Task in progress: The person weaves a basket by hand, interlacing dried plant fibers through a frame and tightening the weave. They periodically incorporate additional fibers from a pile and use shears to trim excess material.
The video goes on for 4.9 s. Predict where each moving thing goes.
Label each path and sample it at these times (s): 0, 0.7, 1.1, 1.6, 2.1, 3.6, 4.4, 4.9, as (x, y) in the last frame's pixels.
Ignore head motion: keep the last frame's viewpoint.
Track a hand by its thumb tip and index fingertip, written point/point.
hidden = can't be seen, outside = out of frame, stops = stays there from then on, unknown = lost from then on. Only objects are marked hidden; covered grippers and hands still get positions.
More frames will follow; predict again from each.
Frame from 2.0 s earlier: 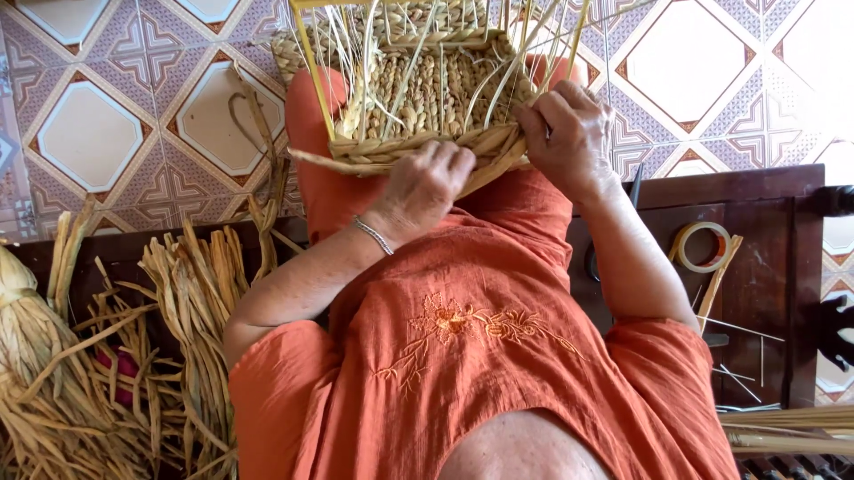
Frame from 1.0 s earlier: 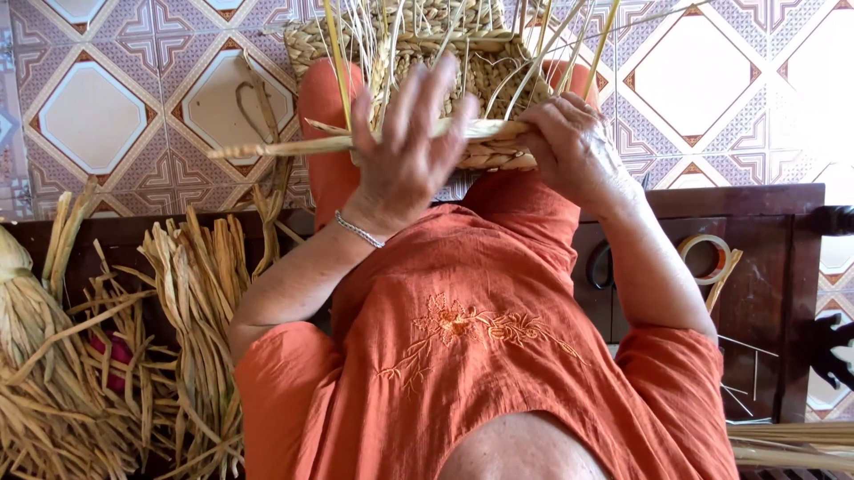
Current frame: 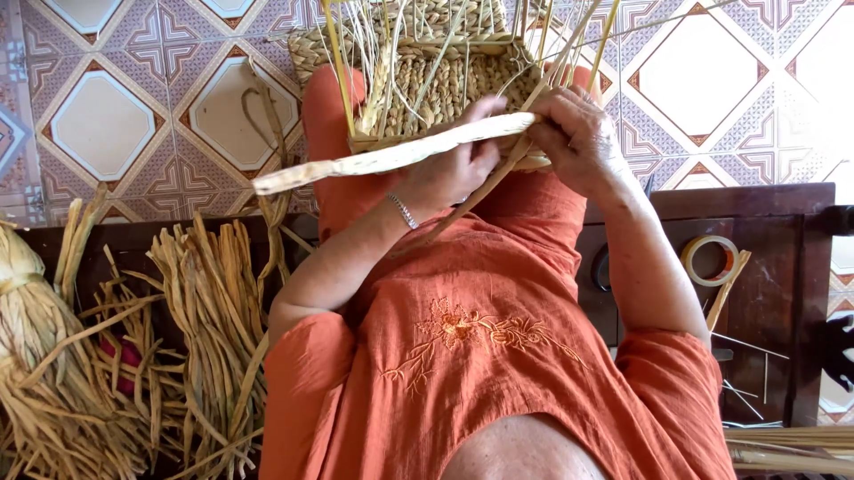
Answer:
left hand: (499, 143)/(505, 108) (507, 169)/(502, 165) (514, 159)/(513, 117) (458, 168)/(448, 160) (482, 198)/(487, 165) (450, 154)/(448, 146) (519, 116)/(516, 114) (506, 109)/(508, 110)
right hand: (529, 125)/(535, 122) (545, 112)/(554, 86) (504, 132)/(510, 134) (527, 94)/(535, 115) (561, 102)/(550, 115) (529, 163)/(527, 142) (524, 124)/(522, 119) (525, 122)/(523, 116)

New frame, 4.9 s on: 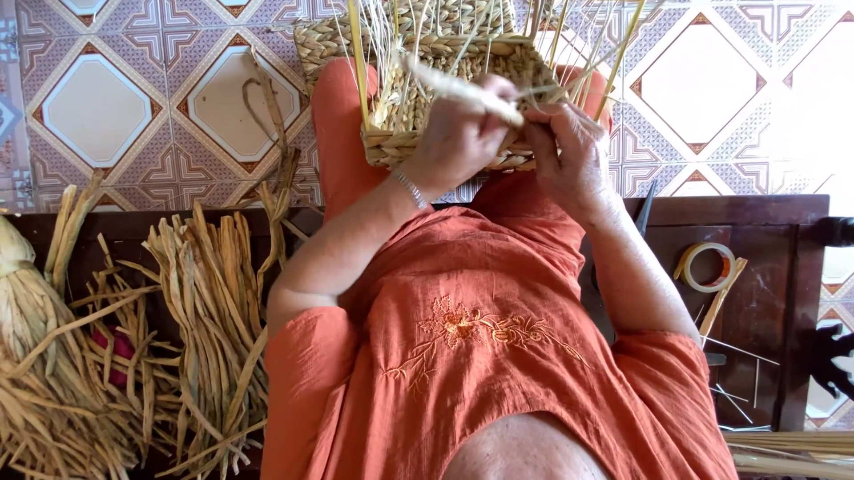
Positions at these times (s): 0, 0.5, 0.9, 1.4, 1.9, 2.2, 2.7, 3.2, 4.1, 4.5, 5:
woven basket on a frame: (460, 80) (461, 89) (471, 88) (463, 88) (453, 95) (458, 97) (452, 100) (447, 97) (460, 90) (469, 82) (470, 84)
long tan dried fiber strand: hidden hidden hidden hidden hidden hidden (299, 220) (281, 262) (278, 203) (313, 174) (315, 169)
left hand: (509, 109)/(512, 110) (486, 168)/(492, 165) (455, 111)/(452, 86) (451, 150)/(430, 162) (325, 123)/(313, 125) (267, 219)/(245, 219) (302, 201)/(290, 205) (259, 193)/(249, 184) (388, 163)/(368, 144) (518, 127)/(513, 112) (500, 126)/(507, 120)
right hand: (529, 123)/(528, 117) (515, 108)/(511, 110) (500, 133)/(507, 136) (510, 118)/(509, 116) (519, 117)/(518, 108) (524, 113)/(521, 105) (518, 118)/(517, 111) (516, 111)/(513, 104) (521, 123)/(523, 124) (521, 144)/(526, 140) (523, 123)/(532, 122)

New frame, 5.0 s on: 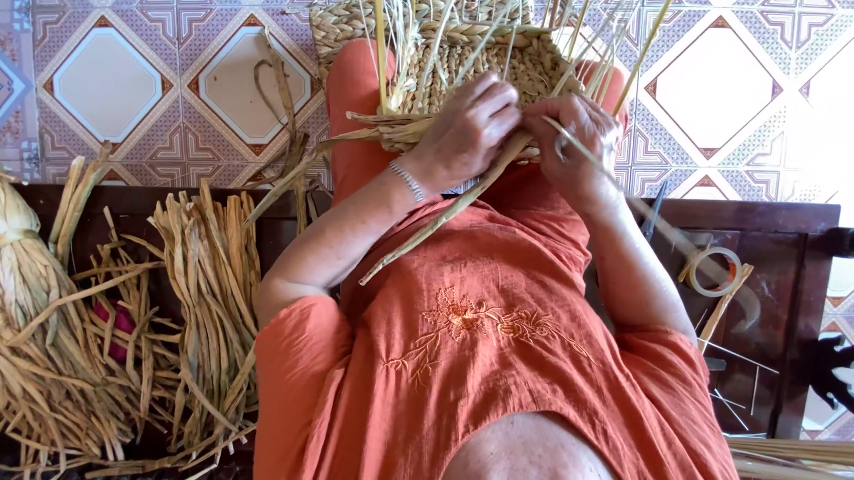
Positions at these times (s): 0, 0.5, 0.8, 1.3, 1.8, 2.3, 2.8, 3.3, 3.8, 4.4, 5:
long tan dried fiber strand: (318, 153) (321, 159) (317, 171) (322, 158) (328, 159) (354, 184) (430, 155) (342, 197) (307, 208) (382, 68) (323, 142)
left hand: (506, 119)/(514, 112) (475, 129)/(471, 116) (466, 103)/(454, 73) (480, 89)/(493, 69) (466, 92)/(470, 82) (450, 164)/(447, 167) (380, 119)/(399, 135) (438, 175)/(425, 149) (442, 121)/(431, 117) (465, 107)/(457, 93) (455, 144)/(440, 97)
right hand: (530, 115)/(539, 114) (524, 91)/(540, 95) (509, 117)/(502, 102) (506, 91)/(511, 99) (508, 99)/(509, 88) (487, 94)/(503, 97) (488, 98)/(508, 76) (484, 109)/(481, 104) (483, 122)/(483, 119) (497, 111)/(497, 105) (476, 121)/(473, 123)

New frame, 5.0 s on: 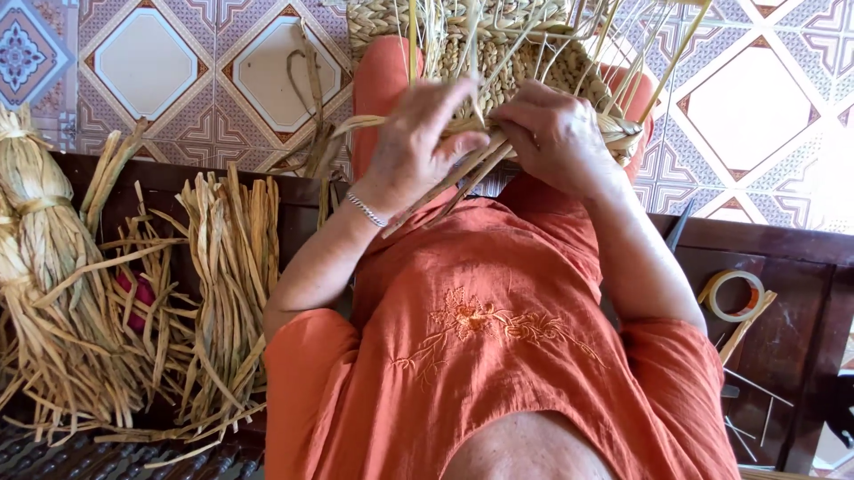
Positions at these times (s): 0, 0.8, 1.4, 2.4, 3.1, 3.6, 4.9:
woven basket on a frame: (514, 73) (520, 79) (519, 75) (526, 76) stops
long tan dried fiber strand: (354, 124) (322, 186) (323, 180) (395, 173) (417, 211) (465, 175) (381, 64)
left hand: (487, 137)/(478, 88) (453, 146)/(434, 135) (457, 119)/(451, 109) (481, 155)/(488, 148) (439, 140)/(430, 151) (475, 188)/(448, 164) (444, 127)/(443, 128)
right hand: (508, 117)/(506, 119) (519, 110)/(536, 107) (496, 127)/(493, 105) (499, 107)/(502, 103) (491, 102)/(503, 113) (486, 101)/(483, 100) (487, 108)/(483, 97)

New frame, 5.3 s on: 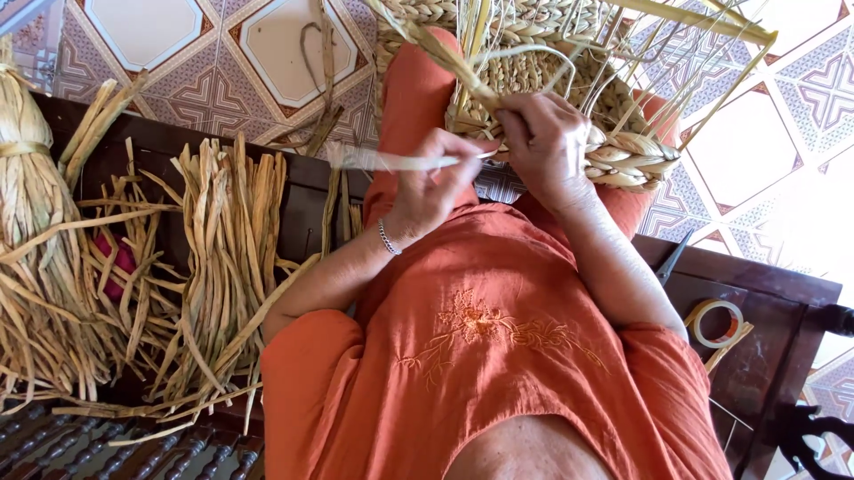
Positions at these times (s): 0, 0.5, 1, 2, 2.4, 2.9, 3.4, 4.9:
woven basket on a frame: (563, 91) (559, 92) (573, 84) (563, 101) (550, 96) (543, 99) (530, 112) (548, 92)
long tan dried fiber strand: (434, 47) (345, 139) (353, 123) (421, 219) (401, 213) (398, 201) (388, 202) (402, 187)
long greenish dried fiber strand: (330, 203) (330, 203) (330, 203) (330, 203) (330, 203) (330, 203) (330, 203) (284, 170)
left hand: (464, 147)/(464, 150) (450, 128)/(440, 123) (463, 165)/(441, 146) (463, 93)/(474, 71) (446, 112)/(449, 105) (324, 153)/(314, 146) (304, 178)/(291, 181) (452, 119)/(448, 105)
right hand: (505, 102)/(508, 98) (498, 107)/(505, 124) (496, 108)/(489, 93) (483, 99)/(488, 107) (467, 108)/(474, 95) (471, 104)/(470, 80) (463, 110)/(462, 90) (474, 108)/(475, 109)

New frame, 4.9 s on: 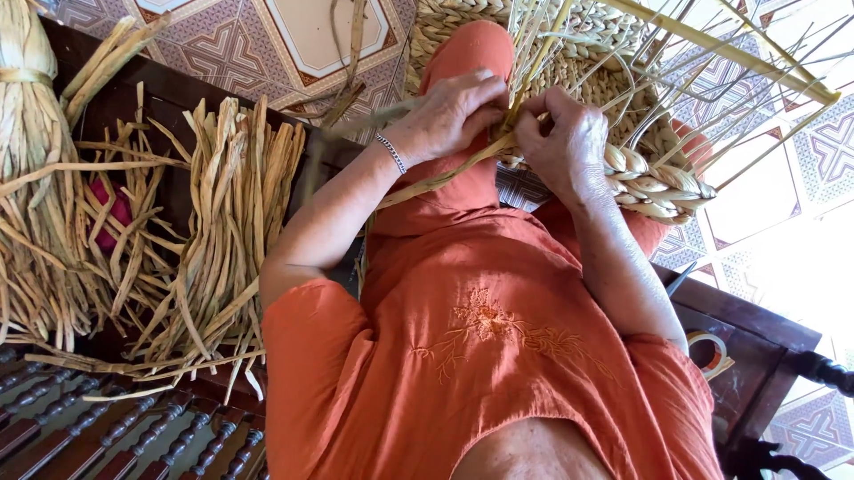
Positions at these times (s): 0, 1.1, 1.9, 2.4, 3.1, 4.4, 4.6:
woven basket on a frame: (607, 107) (615, 103) (585, 56) (569, 64) (570, 59) (571, 54) (566, 53)
long tan dried fiber strand: (440, 177) (423, 27) (696, 8) (608, 100) (626, 117) (647, 129) (639, 131)
long greenish dried fiber strand: (323, 140) (332, 177) (521, 173) (517, 181) (586, 184) (605, 193) (590, 190)
left hand: (502, 118)/(500, 103) (484, 77)/(486, 62) (457, 19)/outside (467, 67)/(450, 39) (585, 151)/(590, 148) (617, 115)/(632, 112) (609, 115)/(622, 119)
right hand: (529, 110)/(530, 112) (510, 104)/(525, 111) (760, 104)/(764, 105) (687, 149)/(693, 135) (675, 149)/(687, 118) (665, 146)/(672, 142) (660, 134)/(663, 142)

